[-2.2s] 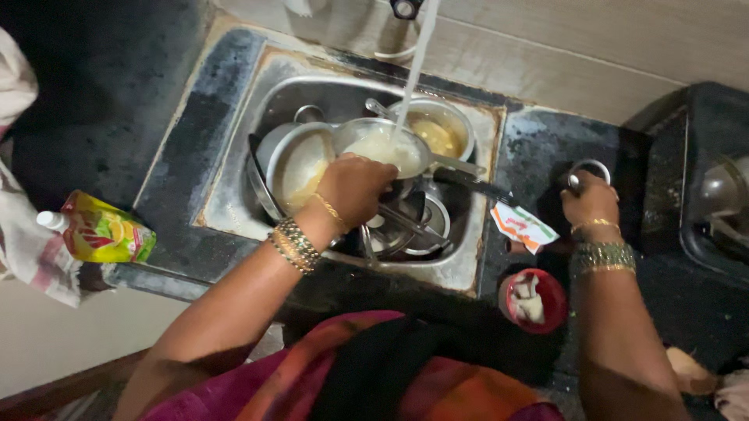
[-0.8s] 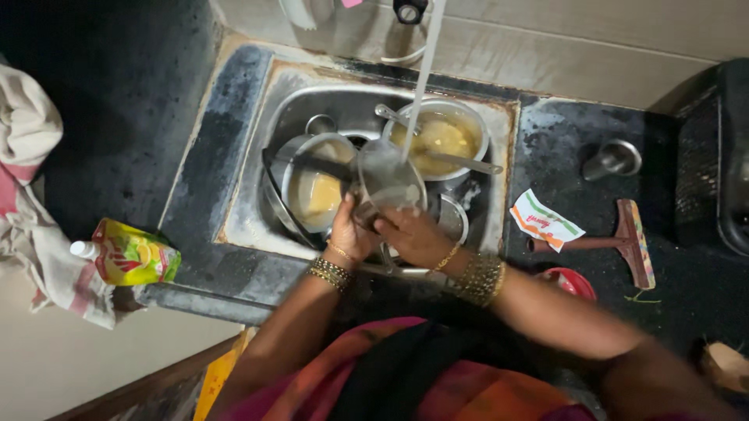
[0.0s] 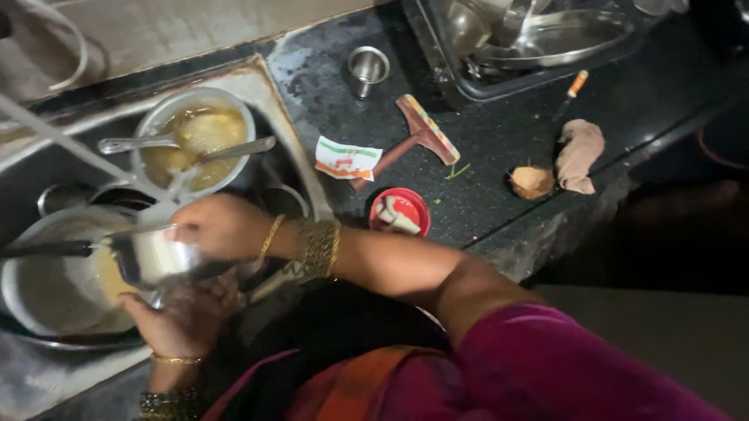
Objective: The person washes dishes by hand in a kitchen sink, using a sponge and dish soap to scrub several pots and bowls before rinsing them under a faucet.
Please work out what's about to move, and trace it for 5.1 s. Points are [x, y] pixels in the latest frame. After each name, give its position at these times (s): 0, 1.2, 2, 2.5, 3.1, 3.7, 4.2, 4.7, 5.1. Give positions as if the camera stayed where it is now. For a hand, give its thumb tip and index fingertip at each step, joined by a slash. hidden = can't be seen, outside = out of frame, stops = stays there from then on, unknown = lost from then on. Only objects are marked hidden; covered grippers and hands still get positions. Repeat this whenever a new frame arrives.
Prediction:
steel saucepan with black handle: [158, 251] [316, 77] [308, 76] stops
tall steel tumbler: hidden [177, 270] [177, 270] [177, 270] [177, 270] [175, 264] [135, 310] [194, 302] [241, 309]
pale dish sponge: [397, 218] [397, 218] [390, 219] [386, 208] [379, 217] [382, 220] [398, 191] [307, 204] hidden
left hand: [125, 299]/[194, 256] [202, 299]/[194, 296] [118, 157]/[130, 157] outside [49, 58]/outside [223, 258]/[187, 256] [192, 262]/[154, 256] [137, 288]/[168, 282] [176, 259]/[203, 268]
right hand: [172, 241]/[177, 240] [306, 130]/[303, 102] [387, 222]/[379, 214] [380, 216]/[371, 197] [375, 234]/[367, 212] [375, 230]/[364, 216] [387, 190]/[380, 194] [305, 207]/[283, 214] [262, 324]/[255, 306]

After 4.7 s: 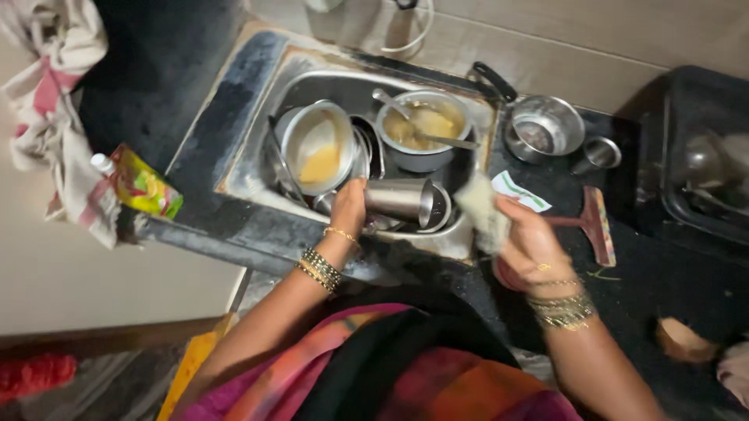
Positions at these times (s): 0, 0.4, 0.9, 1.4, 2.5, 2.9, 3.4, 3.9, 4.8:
tall steel tumbler: [398, 200] [423, 221] [424, 230] [418, 227] [416, 200] [413, 214] [410, 216] [425, 182] [435, 189]
pale dish sponge: [482, 210] hidden hidden hidden [547, 266] [504, 275] [539, 252] [434, 184] [458, 194]
left hand: [358, 178]/[370, 190] [393, 176]/[397, 195] [399, 187]/[402, 209] [396, 185]/[399, 205] [393, 190]/[402, 193] [393, 202]/[400, 207] [386, 192]/[397, 203] [434, 202]/[429, 178] [430, 215]/[425, 216]
right hand: [501, 199]/[479, 194] [415, 248]/[418, 235] [423, 261]/[406, 214] [420, 266]/[400, 214] [536, 277]/[541, 267] [508, 285]/[508, 268] [556, 246]/[547, 240] [421, 210]/[424, 179] [457, 168]/[447, 173]

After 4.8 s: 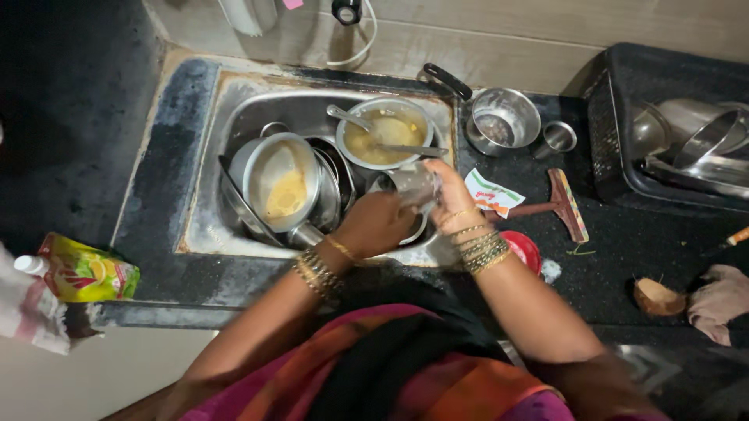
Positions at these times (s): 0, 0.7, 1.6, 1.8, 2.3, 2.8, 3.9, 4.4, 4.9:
tall steel tumbler: [412, 187] [389, 218] [422, 205] [511, 171] [532, 172] stops
pale dish sponge: [433, 187] [430, 189] [459, 205] [525, 169] [550, 153] [495, 260] hidden hidden hidden
yellow Vim dish soap pouch: [87, 271] [87, 271] [87, 271] [87, 271] [87, 271] [87, 271] [424, 246] [485, 250] [506, 246]
white pouch cap: [26, 264] hidden hidden hidden hidden hidden [461, 212] [534, 221] [560, 219]
left hand: [414, 214]/[408, 216] [380, 185]/[385, 181] [348, 201]/[369, 208] [304, 209]/[322, 212] [262, 221]/[266, 216] [88, 273]/[119, 270] [404, 232]/[397, 222] [466, 231]/[452, 228] [487, 228]/[476, 223]
right hand: [428, 163]/[419, 169] [410, 186]/[406, 196] [440, 225]/[429, 203] [506, 184]/[517, 172] [555, 158]/[551, 151] [495, 260]/[499, 236] [460, 205]/[461, 209] [537, 237]/[531, 205] [556, 234]/[548, 203]

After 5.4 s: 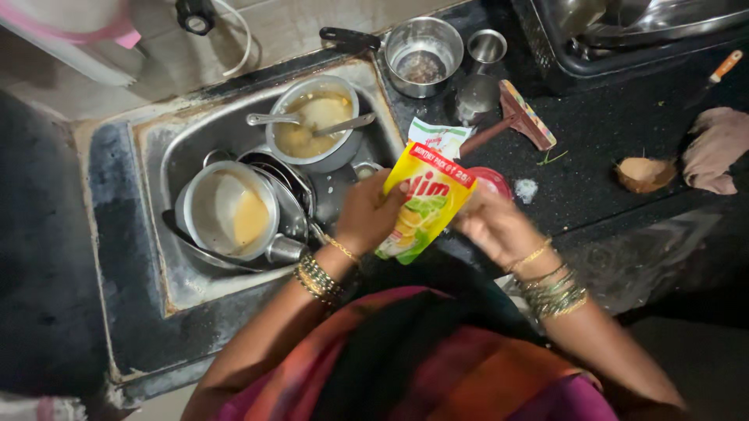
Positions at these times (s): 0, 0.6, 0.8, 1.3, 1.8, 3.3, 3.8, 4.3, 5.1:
pale dish sponge: hidden [488, 203] [488, 203] [488, 203] [488, 203] hidden hidden [456, 207] [468, 201]
yellow Vim dish soap pouch: [421, 203] [434, 213] [440, 217] [451, 224] [452, 219] [399, 229] [369, 236] [231, 267] [122, 336]
white pouch cap: hidden hidden hidden hidden hidden [412, 227] [380, 219] [214, 232] hidden
left hand: [409, 184]/[403, 183] [438, 215]/[427, 209] [439, 212]/[431, 207] [452, 211]/[441, 210] [451, 210]/[444, 207] [375, 227]/[376, 219] [348, 231]/[349, 227] [212, 270]/[204, 257] [107, 364]/[112, 356]
right hand: [468, 205]/[453, 186] [435, 224]/[420, 225] [444, 221]/[429, 217] [457, 220]/[441, 217] [453, 224]/[439, 226] [420, 210]/[426, 204] [387, 206]/[405, 197] [464, 203]/[458, 198] [469, 189]/[470, 182]

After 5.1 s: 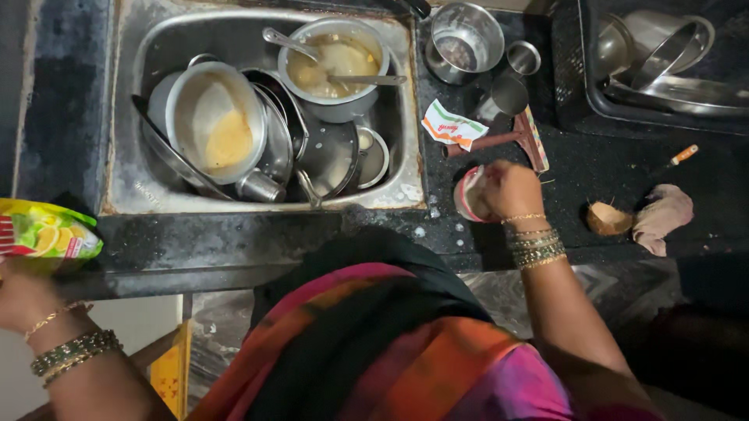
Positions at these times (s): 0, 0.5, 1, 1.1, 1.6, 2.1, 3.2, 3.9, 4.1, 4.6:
pale dish sponge: [477, 191] [471, 190] [483, 182] [481, 184] [467, 188] hidden hidden hidden hidden [509, 212]
small red soap bowl: [479, 194] [479, 194] [479, 194] [479, 194] [468, 192] [442, 140] outside [400, 96] [460, 175] [504, 206]
left hand: [19, 258]/[27, 251] [73, 264]/outside [280, 202]/[262, 186] [285, 195]/[270, 188] [283, 169]/[255, 159] outside outside outside [362, 26]/[369, 37] [490, 124]/[493, 114]
right hand: [486, 179]/[488, 172] [467, 192]/[472, 190] [468, 189]/[483, 184] [472, 187]/[486, 180] [467, 195]/[464, 170] [453, 175]/[428, 158] [344, 3]/outside [421, 131]/[397, 116] [479, 206]/[455, 189] [502, 220]/[506, 206]

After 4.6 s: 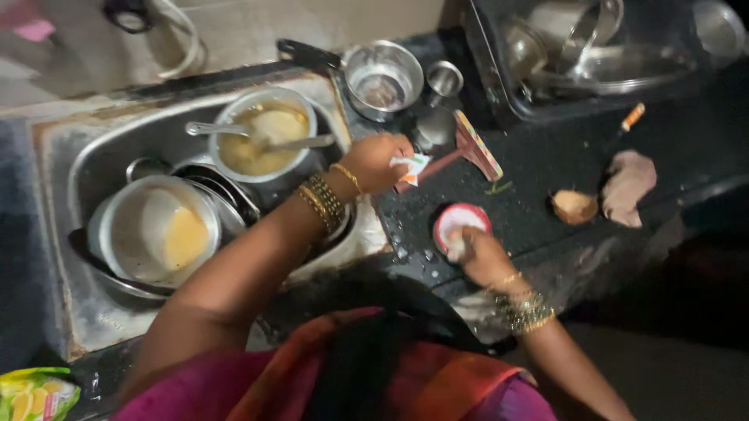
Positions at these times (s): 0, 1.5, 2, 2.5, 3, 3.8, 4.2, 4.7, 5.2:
small steel cup: [442, 81] [436, 49] [300, 213] [223, 275] [202, 258] [184, 256] [190, 259] [185, 253] [200, 252]
pale dish sponge: [458, 243] [471, 222] [460, 236] stops
dark steel wool scrubber: hidden hidden [384, 256] [308, 256] [203, 271] [172, 275] [185, 277] [181, 316] [198, 298]
left hand: [404, 170]/[405, 159] [422, 20]/[431, 33] [299, 211]/[278, 215] [230, 317]/[181, 268] [154, 269]/[165, 253] [100, 260]/[148, 258] [119, 257]/[158, 254] [109, 262]/[147, 251] [127, 270]/[164, 260]
right hand: [453, 254]/[453, 238] [468, 227]/[467, 209] [383, 266]/[372, 246] [302, 271]/[297, 251] [203, 327]/[203, 308] [173, 334]/[161, 317] [190, 315]/[178, 311] [191, 348]/[160, 320] [179, 307]/[185, 298]

